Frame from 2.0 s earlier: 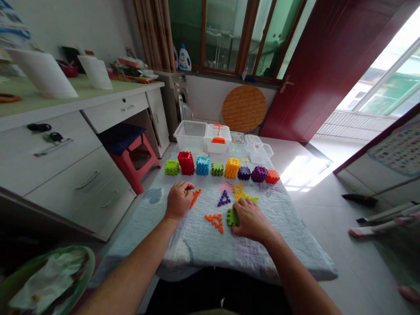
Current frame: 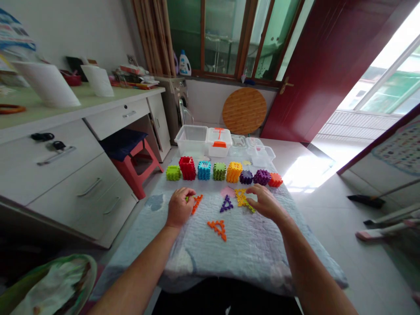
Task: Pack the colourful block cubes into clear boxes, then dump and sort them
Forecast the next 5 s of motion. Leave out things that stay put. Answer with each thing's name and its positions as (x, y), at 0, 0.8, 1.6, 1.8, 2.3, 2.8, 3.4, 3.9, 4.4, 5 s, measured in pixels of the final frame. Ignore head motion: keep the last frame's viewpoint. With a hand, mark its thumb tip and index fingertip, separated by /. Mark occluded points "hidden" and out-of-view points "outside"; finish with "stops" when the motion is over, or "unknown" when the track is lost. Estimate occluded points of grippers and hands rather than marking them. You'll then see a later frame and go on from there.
lime green triangle tile: (188, 199) (188, 199) (185, 197) (196, 194) (245, 229) (242, 233) (243, 232) (244, 232) (184, 186) (172, 166)
lime green triangle tile: (251, 207) (253, 201) (255, 206) (256, 204) (254, 203) (244, 229) (245, 230) (245, 230) (185, 183) (172, 164)
left hand: (190, 197)/(195, 197) (175, 191)/(178, 187) (184, 200)/(183, 193) (193, 198)/(194, 191) (244, 236)/(243, 214) (243, 245)/(237, 225) (237, 237)/(236, 236) (237, 237)/(236, 239) (176, 193)/(175, 195) (168, 171)/(165, 171)
right hand: (249, 199)/(245, 194) (257, 199)/(254, 193) (257, 209)/(252, 197) (258, 207)/(253, 196) (255, 208)/(253, 197) (251, 237)/(236, 220) (254, 234)/(252, 231) (256, 234)/(252, 229) (261, 233)/(253, 225) (262, 234)/(253, 226)

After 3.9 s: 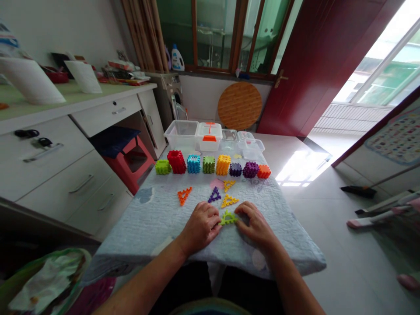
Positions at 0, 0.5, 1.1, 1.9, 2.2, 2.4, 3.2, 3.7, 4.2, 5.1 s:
lime green triangle tile: (228, 220) (168, 177) (160, 160) (162, 161) hidden hidden hidden hidden hidden hidden
lime green triangle tile: (228, 217) (168, 175) (159, 158) (162, 159) hidden hidden hidden hidden hidden hidden
orange triangle tile: (184, 195) (184, 195) (184, 195) (184, 195) (184, 195) (184, 195) (190, 198) (189, 194) (187, 206) (182, 212)
orange triangle tile: (205, 218) (205, 218) (205, 218) (205, 218) (205, 218) (205, 218) (212, 211) (211, 212) (212, 208) (212, 208)
left hand: (221, 225)/(220, 226) (161, 184)/(160, 187) (156, 165)/(154, 165) (165, 170)/(163, 169) (186, 189)/(188, 186) (177, 189)/(184, 183) (189, 203)/(194, 193) (188, 193)/(192, 188) (192, 198)/(194, 193) (190, 202)/(191, 201)
right hand: (241, 222)/(236, 217) (245, 220)/(237, 213) (246, 221)/(238, 214) (246, 221)/(238, 214) (245, 219)/(238, 214) (236, 214)/(230, 212) (212, 218)/(210, 206) stops

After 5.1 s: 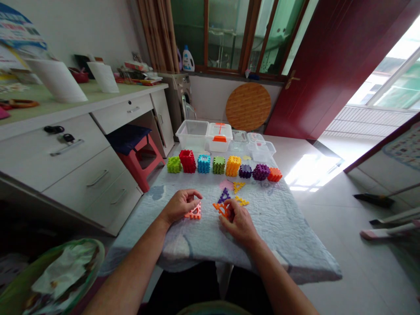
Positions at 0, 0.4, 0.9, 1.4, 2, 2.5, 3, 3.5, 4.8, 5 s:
orange triangle tile: (194, 211) (196, 210) (191, 218) (192, 219) (218, 212) (220, 213) (222, 213) (222, 213) (278, 169) (276, 171)
orange triangle tile: (222, 209) (223, 209) (223, 208) (223, 208) (227, 205) (222, 210) (222, 211) (223, 211) (278, 166) (276, 169)
left hand: (201, 202)/(202, 201) (202, 207)/(201, 204) (198, 208)/(202, 206) (186, 218)/(197, 215) (221, 219)/(218, 208) (217, 216)/(215, 212) (216, 216)/(214, 211) (216, 214)/(212, 214) (213, 210)/(212, 213) (212, 210)/(212, 213)
right hand: (223, 217)/(223, 207) (223, 218)/(223, 207) (223, 217)/(223, 207) (223, 216)/(223, 207) (229, 209)/(229, 198) (228, 217)/(225, 206) (230, 218)/(230, 218) (229, 218)/(229, 218) (282, 173)/(282, 173) (281, 174)/(281, 176)

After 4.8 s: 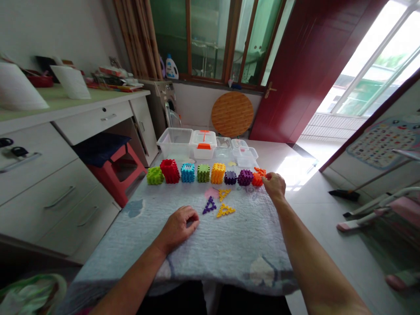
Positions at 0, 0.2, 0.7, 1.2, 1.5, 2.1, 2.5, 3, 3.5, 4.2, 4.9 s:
yellow triangle tile: (223, 194) (223, 194) (223, 194) (224, 196) (224, 196) (225, 194) (230, 195) (232, 201) (232, 201) (233, 201) (223, 203)
left hand: (197, 222)/(197, 225) (197, 222)/(197, 225) (197, 222)/(197, 225) (197, 224)/(198, 225) (202, 219)/(202, 220) (210, 209)/(209, 200) (212, 213)/(211, 204) (213, 213)/(211, 204) (213, 213)/(212, 204) stops
right hand: (264, 177)/(265, 177) (263, 179)/(264, 180) (231, 196)/(227, 194) (235, 197)/(230, 196) (232, 199)/(232, 198) (234, 197)/(233, 198) (239, 198)/(238, 197) (242, 204)/(237, 199) (241, 201)/(236, 199) (239, 199)/(239, 205) (233, 207)/(230, 204)

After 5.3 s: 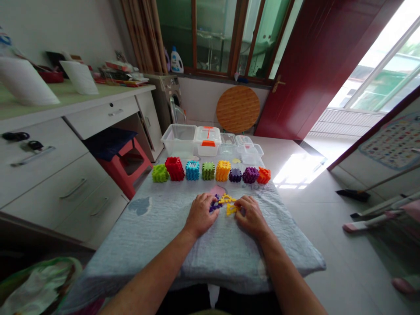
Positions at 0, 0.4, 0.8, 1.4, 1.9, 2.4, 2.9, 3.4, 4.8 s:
yellow triangle tile: (226, 199) (226, 199) (226, 199) (226, 199) (225, 199) (226, 198) (234, 183) (226, 162) (224, 162)
yellow triangle tile: (230, 209) (241, 196) (243, 204) (243, 204) (227, 198) (227, 196) (234, 180) (226, 160) (224, 161)
left hand: (217, 210)/(218, 203) (215, 209)/(217, 202) (215, 209)/(217, 202) (205, 196)/(207, 195) stops
right hand: (239, 212)/(235, 210) (245, 201)/(246, 192) (250, 204)/(243, 195) (251, 204)/(246, 201) (234, 199)/(230, 198) (235, 202)/(232, 200) (239, 188)/(239, 187) (233, 166)/(231, 166) (218, 203)/(219, 195)

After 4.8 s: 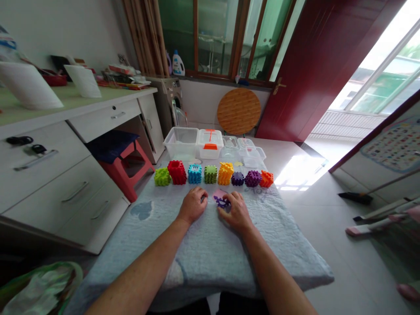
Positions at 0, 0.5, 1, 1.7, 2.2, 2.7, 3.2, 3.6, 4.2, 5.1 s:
purple triangle tile: (222, 202) (228, 199) (240, 185) (237, 173) (241, 176) stops
left hand: (204, 199)/(208, 199) (205, 199)/(208, 200) (205, 199)/(208, 199) (205, 201)/(208, 201) (205, 204)/(208, 203) (202, 207)/(207, 206) (203, 206)/(206, 206) (202, 206)/(207, 206) (202, 206)/(206, 206) (203, 217)/(207, 216)
right hand: (220, 208)/(222, 200) (235, 204)/(234, 204) (248, 190)/(247, 191) (242, 181)/(243, 183) (238, 190)/(237, 191) (235, 194)/(233, 195) (236, 193)/(233, 196) (235, 193)/(233, 196) (235, 194)/(232, 196) (237, 205)/(235, 208)

